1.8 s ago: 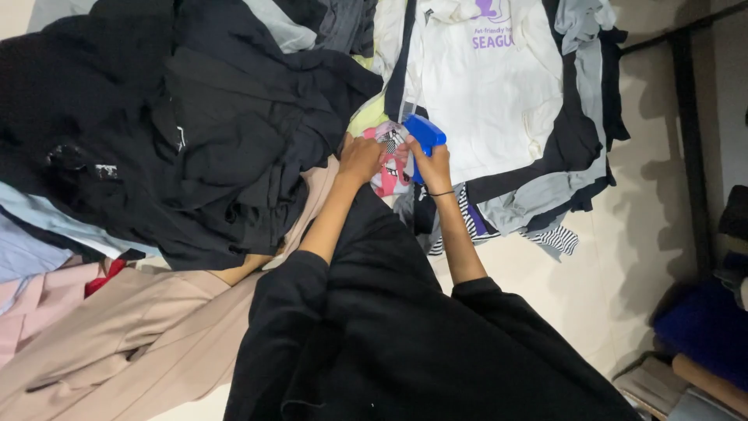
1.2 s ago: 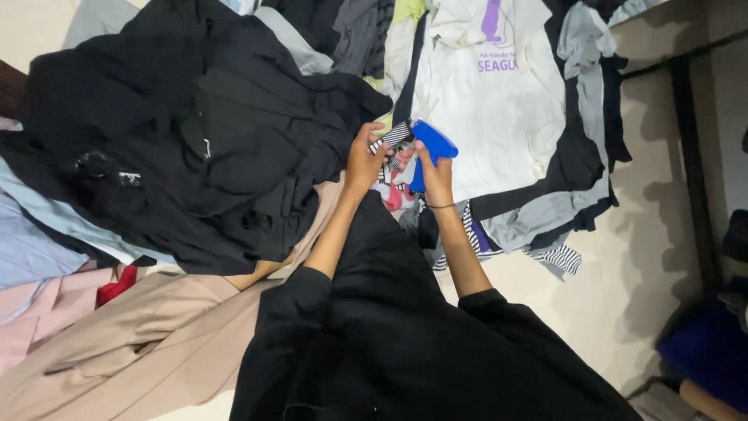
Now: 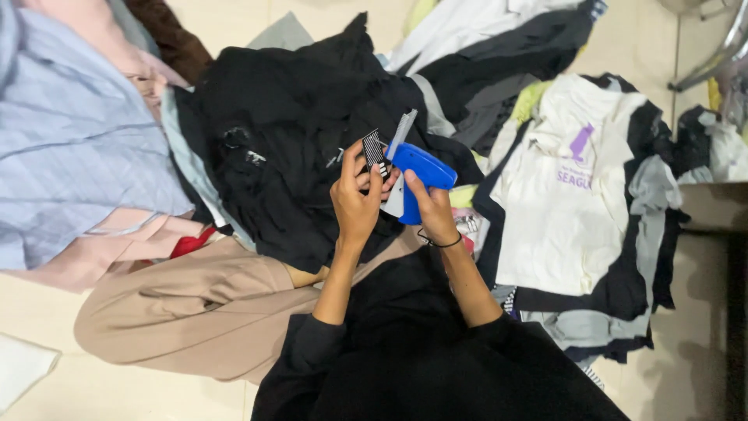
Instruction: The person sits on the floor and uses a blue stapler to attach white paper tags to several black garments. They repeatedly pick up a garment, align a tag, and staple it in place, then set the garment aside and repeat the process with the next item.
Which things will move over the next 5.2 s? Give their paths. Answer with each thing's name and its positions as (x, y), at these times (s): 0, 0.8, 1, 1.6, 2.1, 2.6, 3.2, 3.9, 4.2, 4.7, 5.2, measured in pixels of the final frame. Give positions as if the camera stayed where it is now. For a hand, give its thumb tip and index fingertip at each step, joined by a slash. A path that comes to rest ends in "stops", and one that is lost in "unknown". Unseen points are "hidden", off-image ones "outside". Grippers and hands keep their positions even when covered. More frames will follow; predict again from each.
blue tagging gun: (418, 173) (348, 144) (349, 140) (377, 124) (404, 135) (388, 151) (393, 153) (372, 167) (374, 168) (390, 170) (340, 199)
black and white striped paper tag: (375, 153) (319, 150) (318, 147) (345, 131) (377, 146) (371, 161) (373, 165) (346, 182) (346, 181) (356, 172) (315, 215)
black garment with pink and white print: (292, 134) (292, 134) (284, 135) (320, 148) (350, 182) (334, 195) (344, 203) (326, 206) (327, 204) (343, 188) (335, 188)
left hand: (372, 169)/(362, 143) (293, 150)/(284, 131) (275, 144)/(232, 135) (302, 151)/(288, 116) (372, 206)/(379, 179) (272, 190)/(272, 175) (279, 196)/(267, 181) (265, 208)/(269, 187) (281, 206)/(277, 162) (297, 180)/(288, 156) (287, 194)/(284, 176)
right hand: (406, 176)/(409, 161) (328, 159)/(332, 143) (324, 153)/(327, 140) (348, 132)/(349, 122) (380, 146)/(377, 121) (368, 161)/(364, 138) (375, 165)/(376, 149) (345, 181)/(338, 156) (351, 183)/(339, 153) (368, 185)/(356, 139) (317, 210)/(306, 193)

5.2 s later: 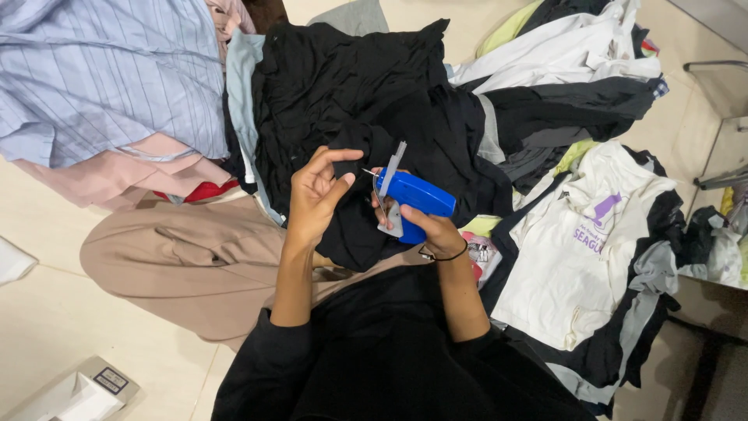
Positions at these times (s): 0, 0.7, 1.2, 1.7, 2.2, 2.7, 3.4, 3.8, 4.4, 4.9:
black and white striped paper tag: (381, 206) (375, 209) (375, 212) (380, 216) (382, 218) (387, 223) (382, 210) (372, 210) (360, 207) (361, 212)
black garment with pink and white print: (380, 181) (375, 181) (373, 182) (371, 182) (369, 181) (371, 184) (362, 182) (366, 178) stops
left hand: (347, 175)/(352, 156) (344, 176)/(345, 153) (347, 181)/(347, 158) (359, 194)/(366, 168) (361, 195)/(360, 152) (357, 192)/(344, 134) (316, 175)/(288, 101) (328, 170)/(308, 130) (319, 172)/(334, 153) (329, 180)/(335, 157)
right hand: (388, 202)/(375, 181) (381, 203)/(366, 183) (378, 205)/(363, 185) (393, 211)/(370, 193) (395, 218)/(373, 193) (403, 220)/(387, 185) (404, 205)/(393, 176) (398, 206)/(384, 177) (390, 213)/(388, 189) (389, 209)/(379, 193)

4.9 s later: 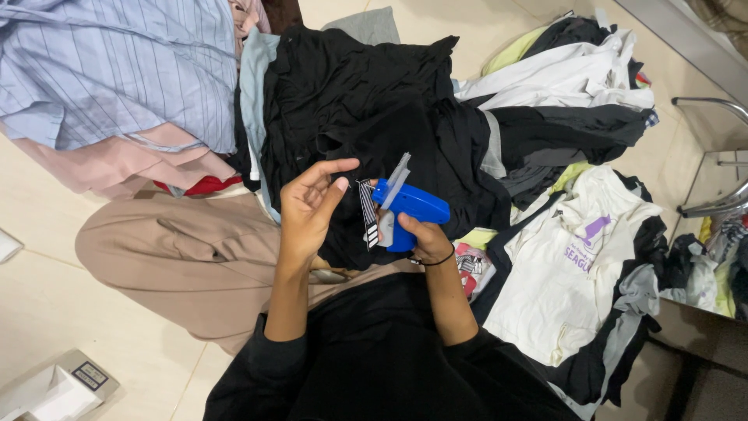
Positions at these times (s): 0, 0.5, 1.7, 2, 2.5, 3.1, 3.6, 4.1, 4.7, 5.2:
black and white striped paper tag: (368, 215) (369, 220) (372, 223) (371, 225) (370, 225) (367, 230) (371, 228) (375, 225) (374, 206) (373, 200)
left hand: (345, 180)/(352, 158) (353, 184)/(361, 164) (349, 193)/(349, 175) (348, 197)/(348, 179) (351, 198)/(353, 180) (366, 201)/(369, 187) (370, 199)/(372, 186) (369, 199)/(369, 188) (355, 185)/(356, 166) (360, 191)/(356, 173)
right hand: (396, 214)/(387, 197) (395, 213)/(378, 199) (398, 216)/(378, 205) (400, 216)/(377, 205) (398, 219)/(375, 206) (413, 216)/(376, 200) (406, 216)/(377, 215) (397, 220)/(379, 217) (404, 211)/(378, 208) (399, 212)/(376, 201)

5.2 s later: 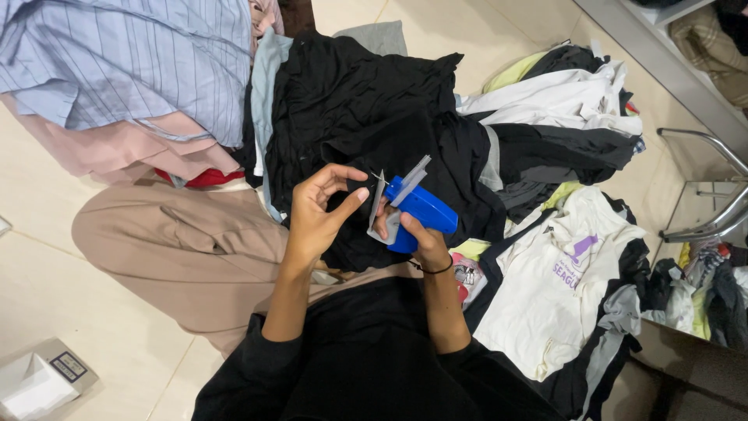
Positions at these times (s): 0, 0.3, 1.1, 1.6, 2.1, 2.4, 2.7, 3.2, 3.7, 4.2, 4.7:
blue tagging gun: (421, 209) (422, 204) (424, 201) (428, 208) (429, 193) (424, 196) (422, 190) (416, 195) (409, 198) stops
black and white striped paper tag: (376, 201) (383, 184) (359, 153) (343, 130) (343, 130) (354, 139) (333, 120) (363, 164) (372, 174) (375, 184) (375, 187)
left hand: (367, 190)/(365, 172) (373, 188)/(369, 174) (377, 198)/(382, 174) (360, 182)/(359, 163) (326, 149)/(306, 147) (356, 130)/(342, 122) (325, 127)/(319, 102) (357, 160)/(366, 147) (370, 166)/(380, 166) (318, 169)/(307, 161) (313, 188)/(295, 169)
right hand: (402, 213)/(379, 203) (387, 204)/(382, 191) (381, 183)/(412, 173) (382, 198)/(396, 194) (408, 185)/(403, 177) (405, 186)/(395, 184) (405, 181)/(391, 181) (408, 191)/(379, 193) (392, 200)/(370, 191) (395, 199)/(401, 151) (394, 201)/(397, 157)

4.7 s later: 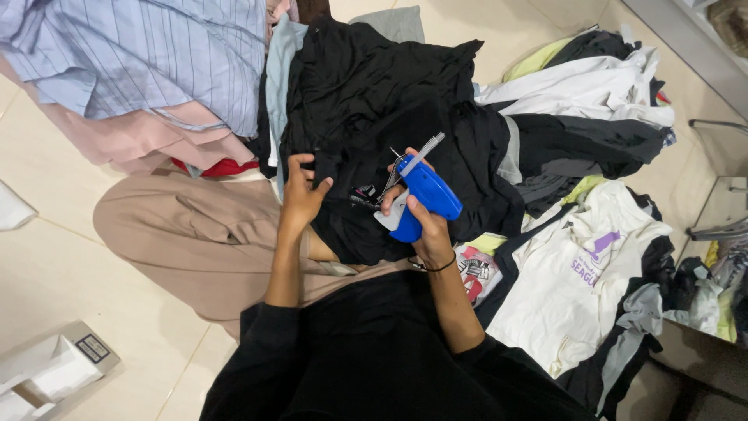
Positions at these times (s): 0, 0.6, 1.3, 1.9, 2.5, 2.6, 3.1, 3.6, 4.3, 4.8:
blue tagging gun: (427, 192) (435, 203) (426, 200) (405, 204) (401, 206) (402, 206) (407, 210) (407, 210) (405, 212) (400, 214)
black and white striped paper tag: (392, 182) (395, 193) (392, 185) (370, 201) (365, 209) (366, 209) (372, 218) (372, 218) (369, 221) (364, 224)
left hand: (328, 181)/(310, 161) (339, 159)/(343, 137) (342, 184)/(346, 176) (335, 180)/(330, 170) (336, 184)/(339, 171) (337, 184)/(343, 170) (349, 191)/(355, 174) (343, 191)/(348, 176) (344, 193)/(350, 178) (336, 198)/(336, 154)
right hand: (410, 196)/(414, 151) (418, 210)/(417, 156) (408, 203)/(412, 158) (387, 218)/(375, 165) (385, 221)/(364, 175) (386, 223)/(364, 177) (392, 228)/(366, 184) (392, 226)/(368, 184) (391, 226)/(363, 187) (387, 230)/(359, 191)

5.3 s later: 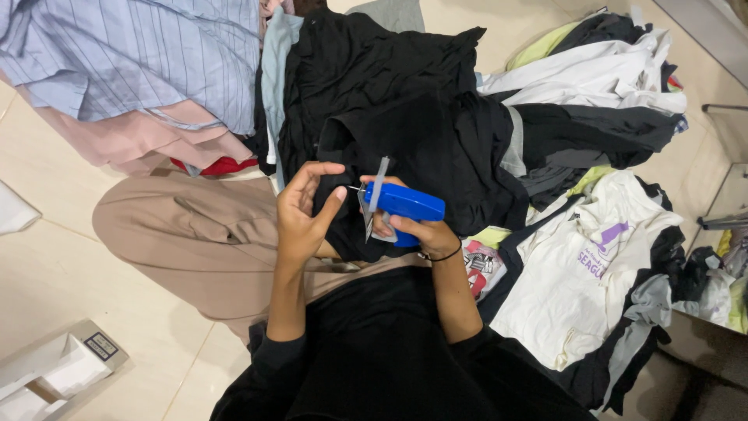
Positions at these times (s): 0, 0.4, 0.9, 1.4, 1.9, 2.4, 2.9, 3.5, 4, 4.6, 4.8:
blue tagging gun: (403, 206) (407, 201) (403, 200) (398, 204) (390, 206) stops
black and white striped paper tag: (365, 214) (369, 210) (365, 205) (358, 208) (352, 211) (351, 210) (349, 209) (340, 218) (343, 217) stops
left hand: (346, 187)/(342, 165) (343, 192)/(334, 176) (320, 184)/(322, 172) (320, 182)/(312, 185) (340, 189)/(332, 188) (332, 186)/(330, 186) (335, 181)/(333, 185) (340, 181)/(331, 176) (333, 181)/(328, 180) stops
right hand: (389, 221)/(365, 178) (390, 213)/(369, 170) (386, 210)/(371, 171) (377, 213)/(366, 174) (360, 217)/(355, 191) (359, 216)/(358, 209) (363, 212)/(354, 177) (359, 213)/(349, 176) (357, 214)/(347, 176) (350, 215)/(347, 209) (350, 211)/(348, 202)

